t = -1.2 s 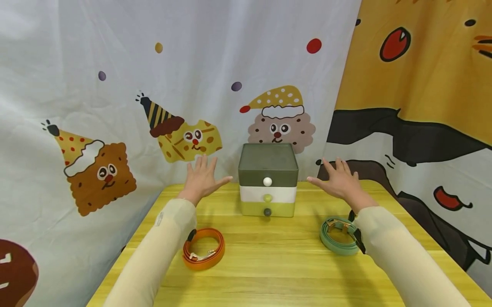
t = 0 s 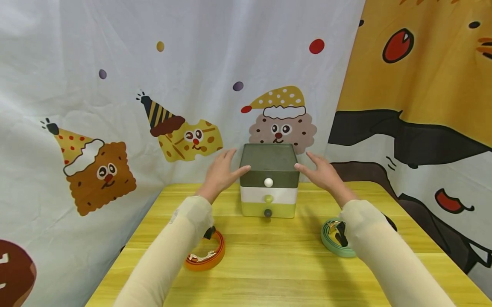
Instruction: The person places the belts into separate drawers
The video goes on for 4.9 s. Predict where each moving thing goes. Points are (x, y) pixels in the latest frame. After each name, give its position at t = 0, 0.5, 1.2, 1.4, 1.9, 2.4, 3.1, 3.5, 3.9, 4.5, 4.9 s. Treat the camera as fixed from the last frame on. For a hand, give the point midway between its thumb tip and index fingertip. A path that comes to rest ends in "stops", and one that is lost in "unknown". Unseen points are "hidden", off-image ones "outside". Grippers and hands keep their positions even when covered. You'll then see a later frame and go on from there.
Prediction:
left hand: (244, 157) (248, 157) (257, 167) (261, 170) (266, 176) (269, 180) (271, 182) (272, 182) (271, 183) (272, 185) (272, 187)

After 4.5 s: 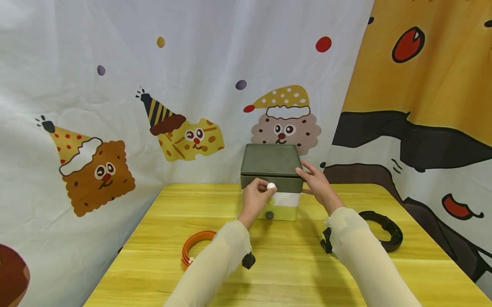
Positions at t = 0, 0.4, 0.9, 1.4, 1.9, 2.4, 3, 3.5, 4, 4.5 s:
dark green drawer with white knob: (271, 183) (272, 185) (272, 186) (272, 187) (272, 189) (273, 192) stops
left hand: (275, 188) (275, 190) (275, 194) (275, 197) (275, 201) (276, 205) (276, 210) (277, 213) (277, 213) (265, 211)

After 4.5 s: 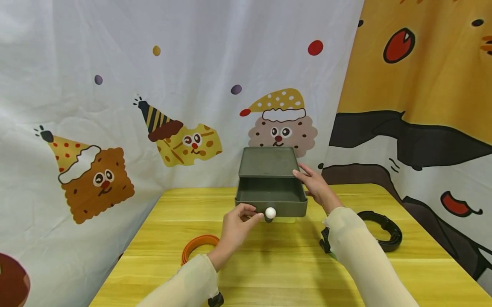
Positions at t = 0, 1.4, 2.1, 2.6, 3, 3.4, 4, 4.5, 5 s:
left hand: (262, 213) (198, 217) (186, 242) (186, 253) (189, 258) (189, 261) (190, 265) (193, 264) (194, 257)

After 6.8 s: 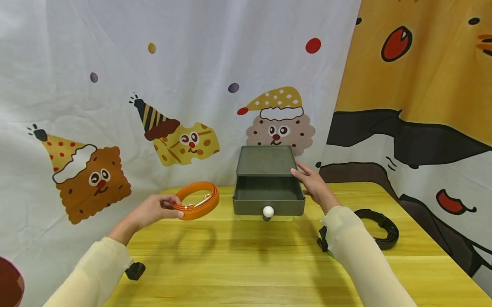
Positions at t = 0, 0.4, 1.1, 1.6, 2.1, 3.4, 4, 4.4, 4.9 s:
orange coiled belt: (195, 200) (201, 191) (221, 178) (241, 176) (255, 179) (266, 190) stops
left hand: (182, 212) (187, 201) (207, 189) (226, 185) (241, 187) (255, 194) (258, 193) stops

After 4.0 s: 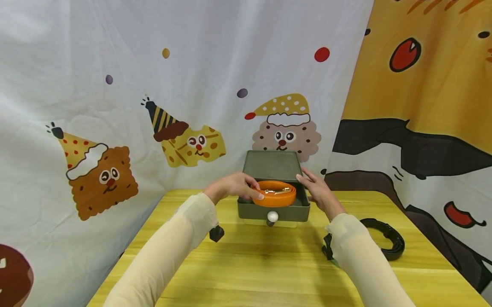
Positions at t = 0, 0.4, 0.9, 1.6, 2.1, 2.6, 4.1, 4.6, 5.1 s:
left hand: (263, 197) (264, 196) (266, 197) (265, 183) (265, 179) (263, 182) (268, 210) (271, 216) (274, 217)

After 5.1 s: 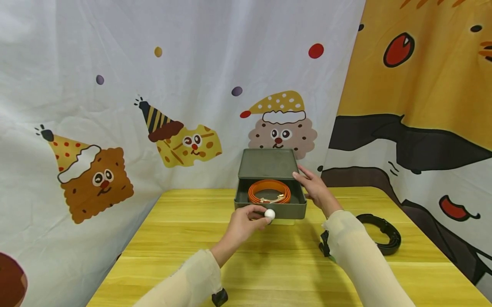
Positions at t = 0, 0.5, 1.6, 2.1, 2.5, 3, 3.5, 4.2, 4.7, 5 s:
dark green drawer with white knob: (271, 202) (271, 202) (270, 193) (269, 190) (268, 187) stops
left hand: (270, 216) (272, 214) (272, 200) (271, 194) (271, 191) (270, 189) (268, 186) (248, 165) (242, 162) (241, 162)

